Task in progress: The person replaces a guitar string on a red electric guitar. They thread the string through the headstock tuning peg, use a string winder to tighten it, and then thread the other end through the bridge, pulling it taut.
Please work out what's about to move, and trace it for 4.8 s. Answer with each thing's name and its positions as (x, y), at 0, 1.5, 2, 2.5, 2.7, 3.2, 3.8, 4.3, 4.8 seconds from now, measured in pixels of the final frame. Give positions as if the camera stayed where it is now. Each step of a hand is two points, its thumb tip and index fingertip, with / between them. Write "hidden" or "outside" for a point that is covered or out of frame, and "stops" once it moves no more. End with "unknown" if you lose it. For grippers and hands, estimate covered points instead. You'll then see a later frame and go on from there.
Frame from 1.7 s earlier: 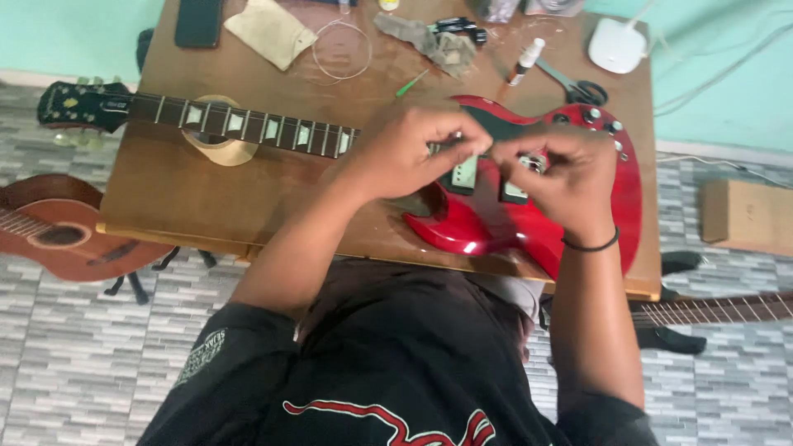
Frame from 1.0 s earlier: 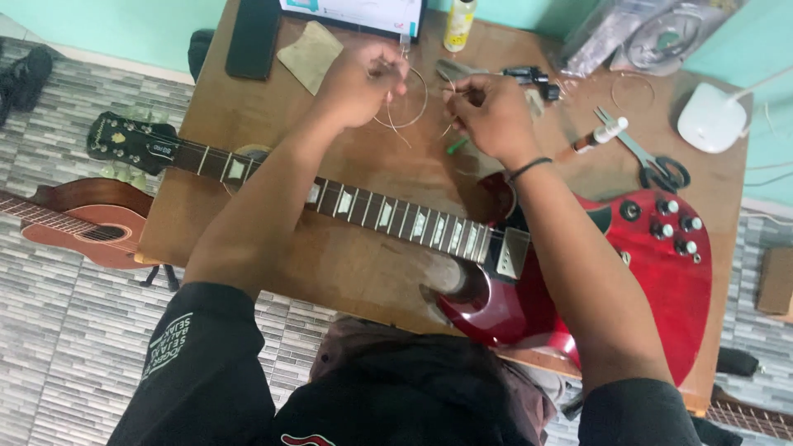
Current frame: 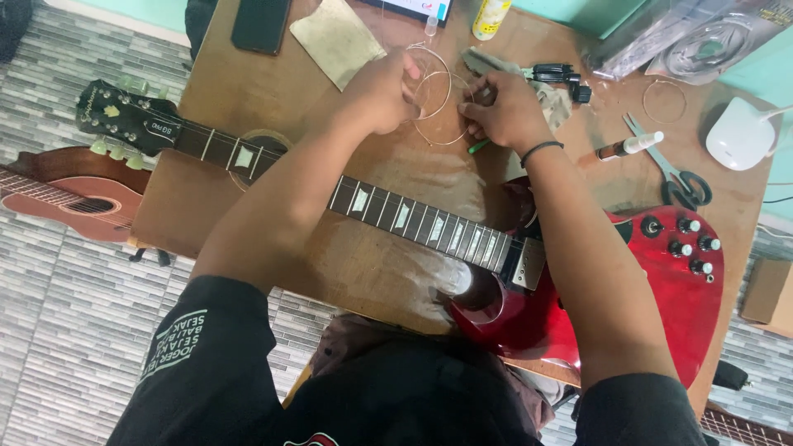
long thin guitar string: hidden (227, 157) (220, 143) (218, 146) (218, 141) (220, 139) (217, 147) (221, 145) (216, 152)
left hand: (418, 111)/(415, 80) (133, 77)/(138, 84) (133, 81)/(144, 94) (148, 79)/(145, 88) (136, 82)/(146, 92) (147, 79)/(157, 92) (168, 82)/(151, 94) (156, 86)/(154, 97) (149, 80)/(155, 90)
right hand: (464, 108)/(470, 103) (229, 161)/(234, 147) (219, 141)/(243, 150) (217, 144)/(237, 153) (216, 140)/(240, 153) (221, 137)/(241, 154) (214, 146)/(238, 153) (219, 144)/(241, 155) (214, 151)/(236, 151)

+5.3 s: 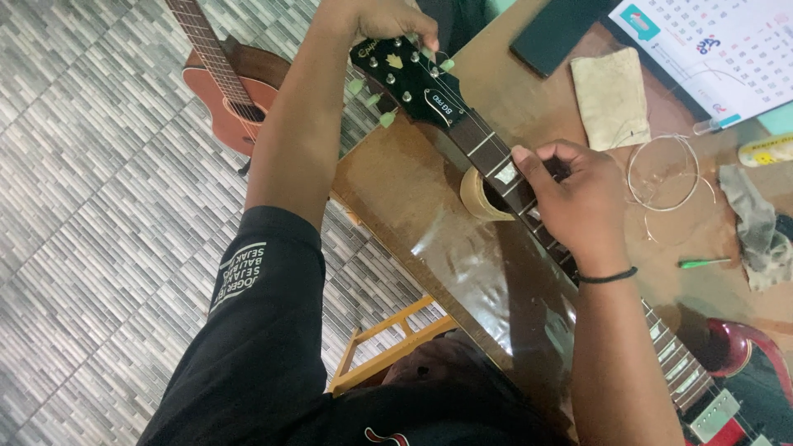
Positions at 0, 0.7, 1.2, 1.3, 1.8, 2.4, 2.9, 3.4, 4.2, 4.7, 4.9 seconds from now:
left hand: (439, 42)/(421, 54) (444, 51)/(419, 56) (450, 60)/(435, 65) (446, 57)/(433, 56) (443, 53)/(424, 58) (440, 52)/(424, 58) (443, 57)/(426, 65) (443, 50)/(428, 61) (441, 52)/(428, 61) (446, 58)/(428, 64) (446, 56)/(438, 58)

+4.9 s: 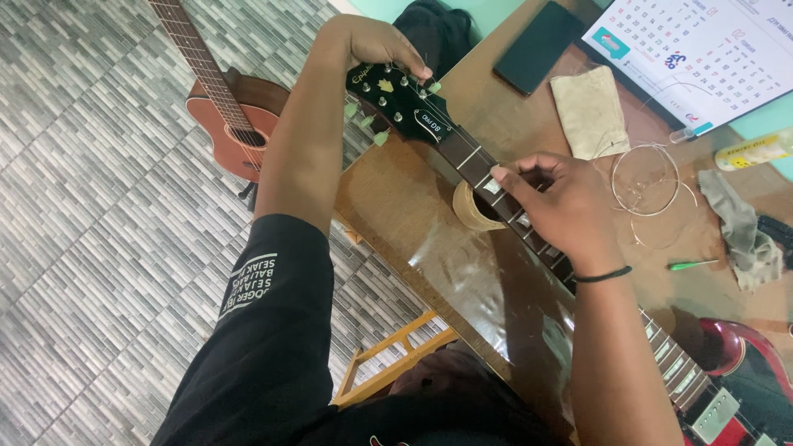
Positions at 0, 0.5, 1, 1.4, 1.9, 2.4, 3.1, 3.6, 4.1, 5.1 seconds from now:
long thin guitar string: (497, 170) (497, 168) (500, 166) (498, 164) (438, 115) (418, 95) (413, 94) (404, 70) stops
left hand: (429, 74)/(423, 77) (421, 66)/(426, 79) (428, 73)/(413, 81) (432, 79)/(424, 82) (421, 70)/(407, 79) (401, 66)/(404, 59) (402, 52)/(399, 61) (401, 58)/(396, 63) (396, 57)/(396, 63) (406, 54)/(390, 78)
right hand: (497, 169)/(508, 186) (496, 167)/(507, 184) (501, 163)/(511, 186) (499, 161)/(512, 189) (443, 122)/(436, 108) (426, 115)/(429, 105) (424, 117)/(434, 121) (404, 90)/(413, 84) (405, 76)/(413, 86) (404, 76)/(416, 84)

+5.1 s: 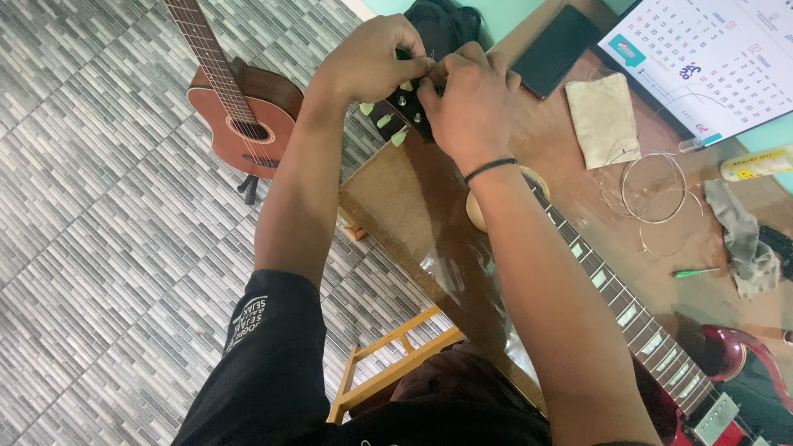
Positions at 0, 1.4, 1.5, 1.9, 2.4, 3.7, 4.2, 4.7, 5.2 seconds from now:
long thin guitar string: (430, 72) (436, 66) (445, 66) (636, 172) outside outside outside outside outside
black string winder with cutter: (776, 243) (776, 243) (776, 243) (776, 243) (776, 243) (776, 243) (784, 236) (754, 239) outside
left hand: (433, 59)/(414, 83) (436, 43)/(434, 75) (430, 36)/(442, 53) (640, 189)/(649, 158) outside outside outside outside outside
right hand: (429, 80)/(440, 89) (438, 79)/(437, 99) (453, 74)/(454, 89) (635, 168)/(638, 166) outside outside outside (781, 251)/(783, 255) outside

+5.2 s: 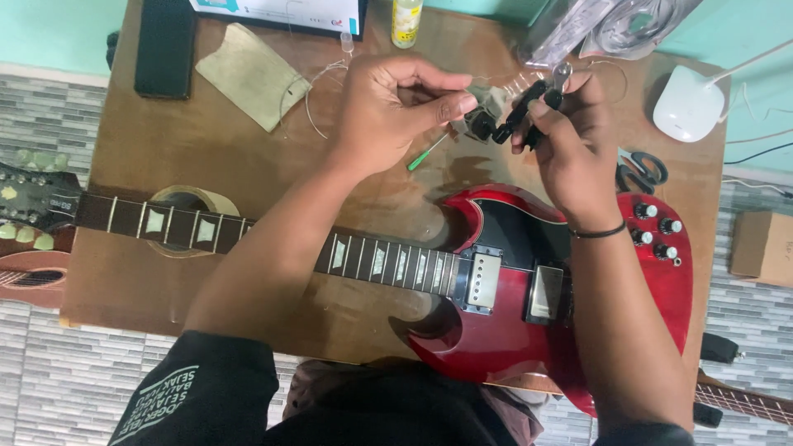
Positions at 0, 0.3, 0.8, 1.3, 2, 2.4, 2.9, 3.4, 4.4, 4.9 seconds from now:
long thin guitar string: (475, 102) (480, 109) (492, 122) (492, 122) (494, 135) (496, 140) (495, 133) (480, 117) (481, 125) (479, 128)
black string winder with cutter: (525, 109) (508, 123) (505, 121) (499, 119) (544, 122) (544, 123) (541, 121) (499, 115) (492, 130) (486, 136)
left hand: (471, 107)/(466, 89) (481, 116)/(470, 97) (489, 127)/(483, 108) (490, 128)/(493, 94) (492, 143)/(492, 125) (492, 150)/(496, 135) (492, 139)/(492, 134) (481, 122)/(469, 122) (481, 136)/(468, 127) (486, 143)/(461, 134)
right hand: (539, 107)/(559, 102) (502, 123)/(533, 128) (502, 127)/(514, 124) (508, 129)/(498, 133) (502, 125)/(562, 139) (504, 128)/(561, 138) (526, 120)/(556, 131) (506, 134)/(494, 124) (484, 149)/(488, 135) (474, 158)/(487, 137)

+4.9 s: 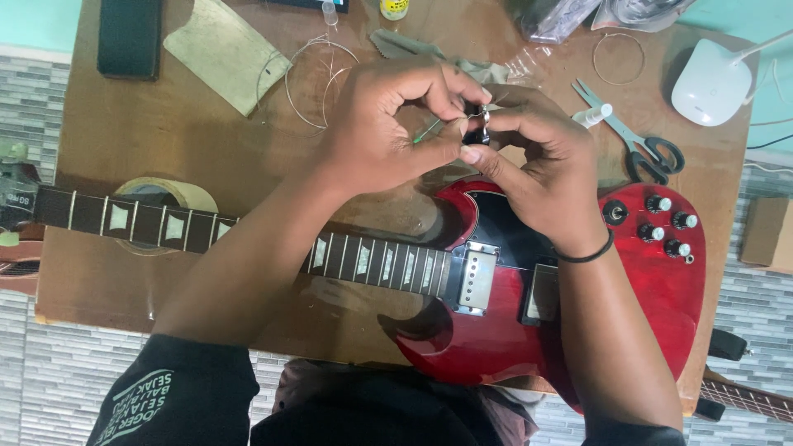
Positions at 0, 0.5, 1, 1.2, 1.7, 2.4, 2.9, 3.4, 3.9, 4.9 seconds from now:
long thin guitar string: (467, 118) (467, 118) (466, 113) (465, 111) (464, 107) (442, 99) (421, 94) (418, 92) (332, 196) outside
black string winder with cutter: (478, 124) (475, 124) (474, 127) (473, 131) (481, 121) (538, 112) (483, 62) (496, 80) stops
left hand: (476, 135)/(446, 125) (470, 126)/(445, 125) (473, 124)/(450, 119) (469, 121)/(449, 116) (464, 112)/(451, 109) (437, 100)/(431, 110) (428, 75)/(418, 91) (396, 27)/(384, 39) (175, 10)/(156, 6) (553, 368)/(542, 376)
right hand: (464, 151)/(479, 126) (464, 146)/(485, 130) (466, 144)/(470, 111) (464, 146)/(477, 128) (483, 131)/(476, 137) (552, 28)/(517, 62) (474, 67)/(479, 55) (450, 116)/(436, 117) (392, 241)/(387, 223) outside

